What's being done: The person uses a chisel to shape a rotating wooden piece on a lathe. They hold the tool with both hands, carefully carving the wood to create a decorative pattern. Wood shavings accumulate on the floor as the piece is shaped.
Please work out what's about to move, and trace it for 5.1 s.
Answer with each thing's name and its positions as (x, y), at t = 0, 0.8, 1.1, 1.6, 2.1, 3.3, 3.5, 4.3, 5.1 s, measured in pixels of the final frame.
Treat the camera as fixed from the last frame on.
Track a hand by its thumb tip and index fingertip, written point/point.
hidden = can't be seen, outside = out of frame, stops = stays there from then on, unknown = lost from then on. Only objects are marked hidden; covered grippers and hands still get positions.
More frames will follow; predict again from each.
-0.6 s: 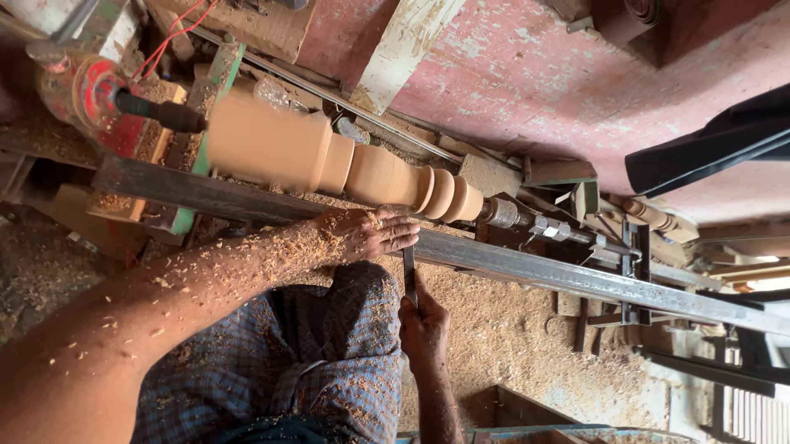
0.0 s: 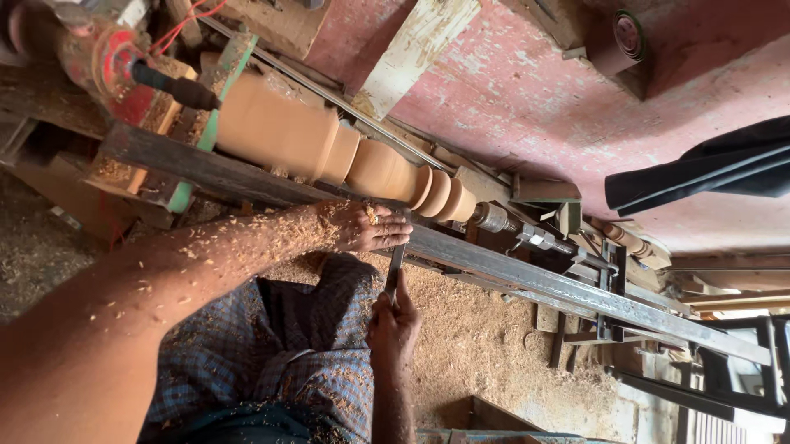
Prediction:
left hand: (382, 197)/(407, 213) (382, 245)/(399, 228) (389, 242)/(411, 227) (386, 242)/(412, 230) (380, 239)/(410, 234) (379, 235)/(404, 228) (377, 239)/(402, 228) (373, 242)/(398, 233) (373, 239)/(398, 234)
right hand: (381, 299)/(395, 273) (387, 295)/(402, 268) (387, 294)/(400, 268) (392, 295)/(405, 269) (400, 297)/(409, 268) (400, 295)/(408, 268) (388, 295)/(400, 267) (403, 296)/(405, 267) (382, 299)/(388, 272)

